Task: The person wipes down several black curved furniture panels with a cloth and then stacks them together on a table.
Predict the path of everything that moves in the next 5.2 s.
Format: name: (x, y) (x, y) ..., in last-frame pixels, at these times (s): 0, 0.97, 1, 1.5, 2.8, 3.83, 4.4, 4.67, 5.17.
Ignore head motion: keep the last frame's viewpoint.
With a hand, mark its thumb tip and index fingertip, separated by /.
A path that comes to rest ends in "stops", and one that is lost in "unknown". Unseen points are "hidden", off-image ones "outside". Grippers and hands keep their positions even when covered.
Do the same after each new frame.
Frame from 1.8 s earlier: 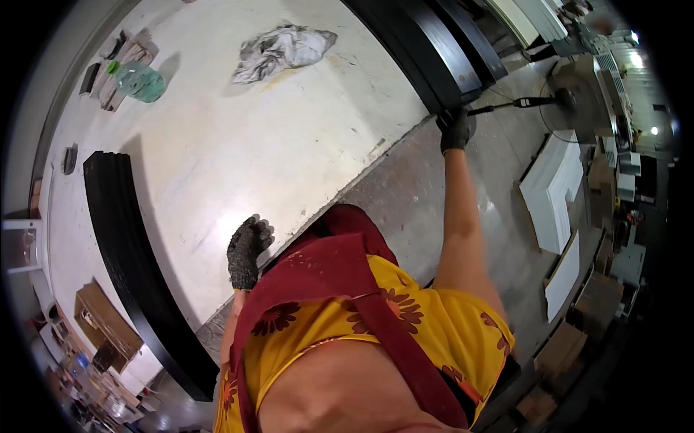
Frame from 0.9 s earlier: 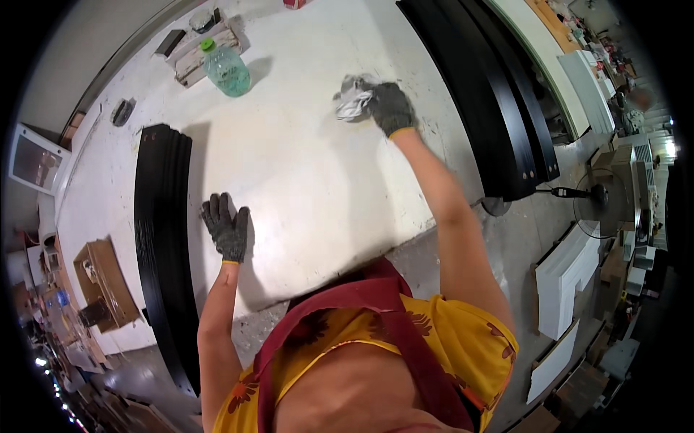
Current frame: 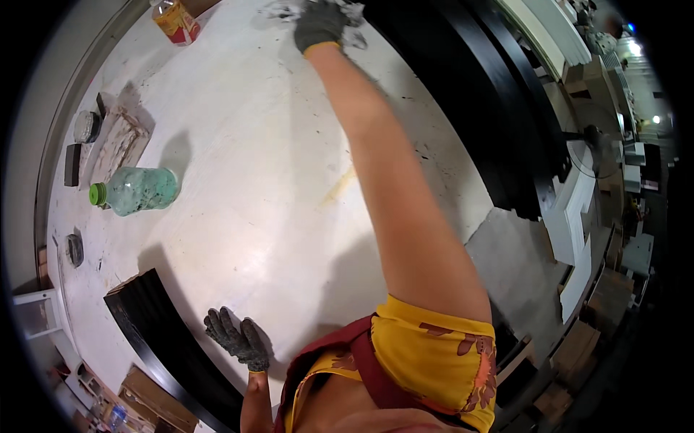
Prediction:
stained white cloth: (314, 15) (256, 250) (248, 242) (303, 1) (413, 134) (355, 152) (482, 291) (479, 279) (282, 345)
left hand: (244, 323)/(225, 311) (248, 314)/(230, 302) (249, 315)/(230, 303) (249, 331)/(234, 316) (235, 307)/(223, 298) (234, 306)/(220, 296) (249, 298)/(228, 289) (294, 318)/(271, 312) (268, 370)/(242, 367)
right hand: (299, 15)/outside (290, 258)/(274, 251) (279, 238)/(262, 232) (314, 6)/outside (417, 170)/(415, 152) (346, 170)/(341, 160) (506, 287)/(499, 282) (481, 276)/(482, 268) (303, 362)/(292, 355)

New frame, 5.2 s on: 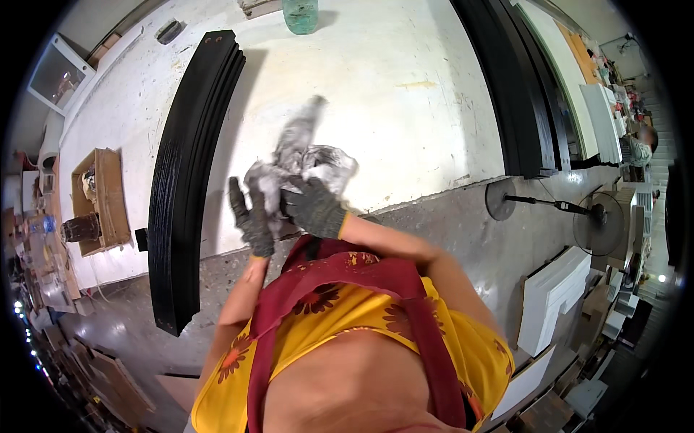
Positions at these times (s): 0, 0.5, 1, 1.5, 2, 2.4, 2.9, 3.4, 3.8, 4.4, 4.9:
stained white cloth: (301, 165) (411, 65) (458, 278) (313, 151) (291, 42) (283, 43) stops
stack of black panels: (507, 76) (507, 76) (507, 76) (507, 76) (507, 76) (509, 98) (507, 90) (490, 89) (492, 83) (486, 85) (439, 102)
left hand: (260, 196)/(236, 181) (269, 231)/(253, 216) (305, 192)/(301, 171) (331, 172)/(333, 161) (276, 56)/(277, 61) (431, 151)/(431, 135) (487, 144)/(484, 153) (471, 129)/(476, 137) (476, 115)/(482, 122) (462, 125)/(470, 130) (369, 156)/(391, 166)
right hand: (294, 212)/(288, 200) (402, 78)/(407, 71) (483, 275)/(481, 273) (337, 201)/(343, 163) (507, 198)/(503, 191) (522, 181)/(517, 169) (501, 178)/(506, 171) (507, 162)/(493, 158) (518, 143)/(495, 138) (488, 153)/(479, 145) (411, 198)/(395, 191)

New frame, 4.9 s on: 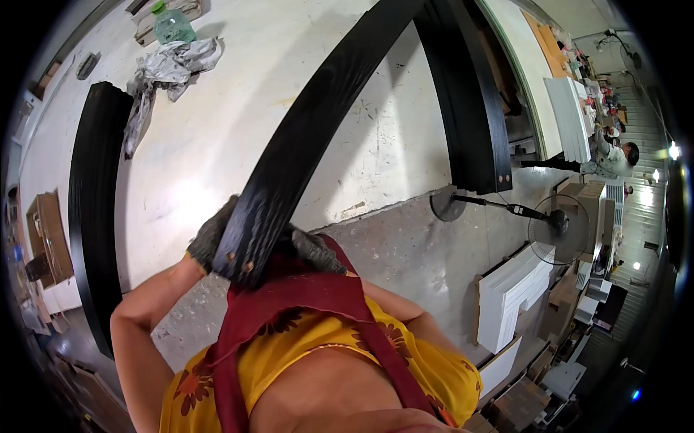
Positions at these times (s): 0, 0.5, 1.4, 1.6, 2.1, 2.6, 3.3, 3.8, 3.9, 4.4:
stack of black panels: (320, 119) (308, 151) (274, 208) (259, 233) (262, 244) (257, 249) (229, 228) (218, 216) (216, 216) (196, 228)
left hand: (233, 197)/(260, 204) (224, 286)/(219, 265) (201, 337)/(213, 326) (197, 353)/(208, 340) (196, 353)/(212, 332) (191, 350)/(216, 331) (154, 340)/(163, 315) (153, 338)/(154, 316) (154, 339)/(154, 318) (159, 335)/(157, 316)
right hand: (293, 233)/(281, 224) (412, 38)/(395, 34) (369, 42)/(357, 42) (349, 49)/(332, 51) (319, 20)/(312, 54) (301, 23)/(305, 59) (307, 18)/(301, 48) (323, 27)/(306, 43) (321, 28)/(306, 43) (298, 120)/(275, 79)

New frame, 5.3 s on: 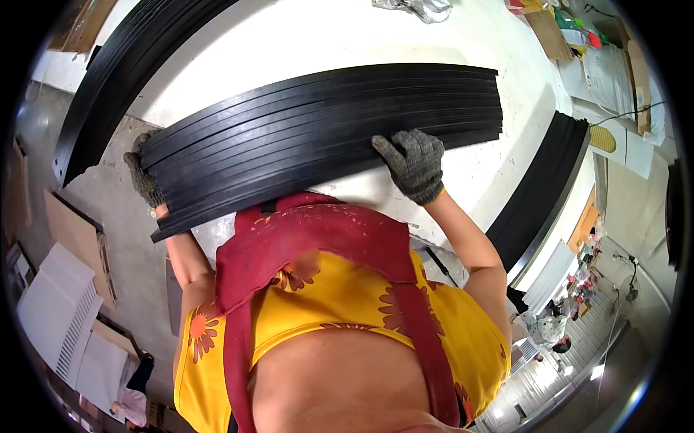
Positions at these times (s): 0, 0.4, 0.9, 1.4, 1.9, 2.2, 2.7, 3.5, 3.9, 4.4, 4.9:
stained white cloth: (421, 8) (421, 8) (421, 8) (421, 8) (421, 8) outside (334, 78) (447, 107) (513, 105) (505, 108) (519, 124)
stack of black panels: (323, 130) (334, 120) (298, 124) (306, 122) (322, 125) (333, 117) (385, 106) (356, 115) (369, 107) (377, 102) (373, 109)
left hand: (130, 156)/(146, 138) (149, 136)/(163, 120) (138, 181)/(157, 144) (136, 180)/(153, 142) (146, 159)/(146, 129) (266, 191)/(276, 95) (266, 190)/(293, 114) (299, 83)/(293, 66) (304, 86)/(306, 66) (301, 73)/(305, 48) (118, 197)/(125, 170)
right hand: (393, 153)/(375, 140) (395, 147)/(377, 134) (514, 93)/(522, 82) (515, 85)/(501, 81) (479, 43)/(488, 32) outside (317, 122)/(317, 78) (403, 123)/(412, 98) (490, 106)/(499, 101) (471, 102)/(478, 101) (533, 127)/(529, 116)

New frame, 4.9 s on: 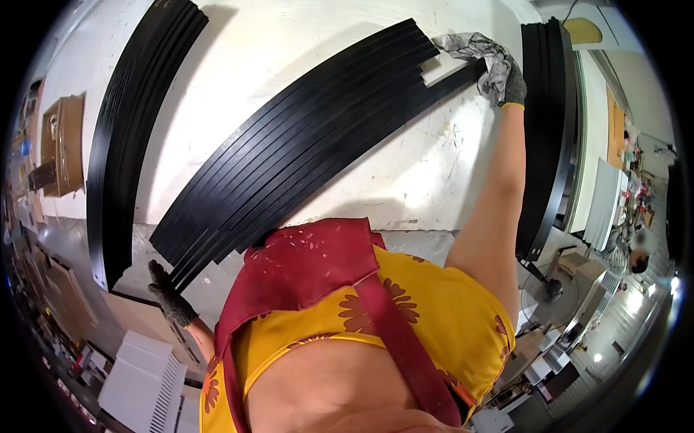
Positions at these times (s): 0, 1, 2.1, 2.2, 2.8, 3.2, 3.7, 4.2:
stained white cloth: (486, 58) (468, 94) (278, 137) (268, 147) (471, 58) (394, 56) (278, 145) (454, 45)
stack of black panels: (304, 135) (268, 168) (266, 163) (274, 155) (295, 139) (295, 142) (300, 128) (312, 134)
left hand: (152, 286)/(152, 264) (187, 286)/(194, 261) (241, 250)/(217, 192) (238, 247)/(218, 191) (230, 245)/(217, 199) (230, 251)/(214, 205) (216, 155)/(216, 141) (230, 159)/(230, 144)
right hand: (504, 53)/(493, 44) (457, 78)/(449, 59) (282, 162)/(266, 133) (271, 176)/(254, 149) (446, 56)/(458, 43) (368, 63)/(367, 47) (283, 154)/(275, 130) (444, 22)/(453, 21)

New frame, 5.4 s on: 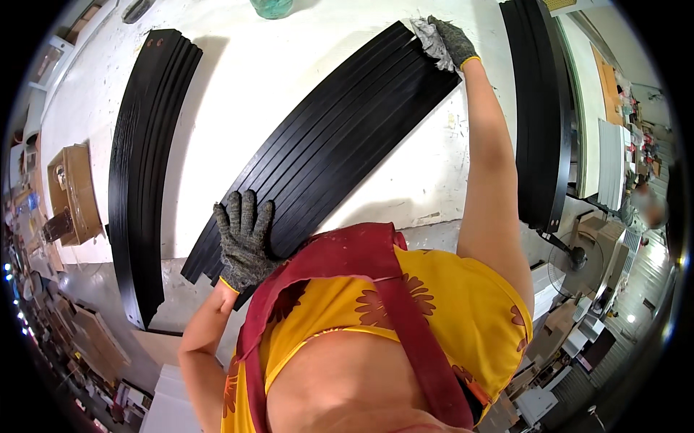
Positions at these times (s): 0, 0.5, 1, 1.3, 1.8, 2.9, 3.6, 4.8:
stained white cloth: (434, 43) (433, 51) (319, 122) (411, 36) (345, 120) (424, 64) (411, 58) (416, 73)
stack of black panels: (323, 154) (321, 152) (316, 159) (320, 151) (325, 158) (326, 149) (331, 152) (293, 168)
left hand: (289, 253)/(269, 201) (287, 248)/(267, 199) (278, 155)/(272, 133) (281, 165)/(278, 139) (286, 177)/(281, 129) (285, 179)/(279, 129) (285, 179)/(281, 129) (154, 234)/(150, 213)
right hand: (435, 20)/(431, 23) (431, 32)/(425, 24) (313, 162)/(294, 139) (399, 45)/(399, 24) (357, 140)/(350, 107) (426, 60)/(433, 39) (385, 59)/(399, 39) (421, 84)/(425, 62)

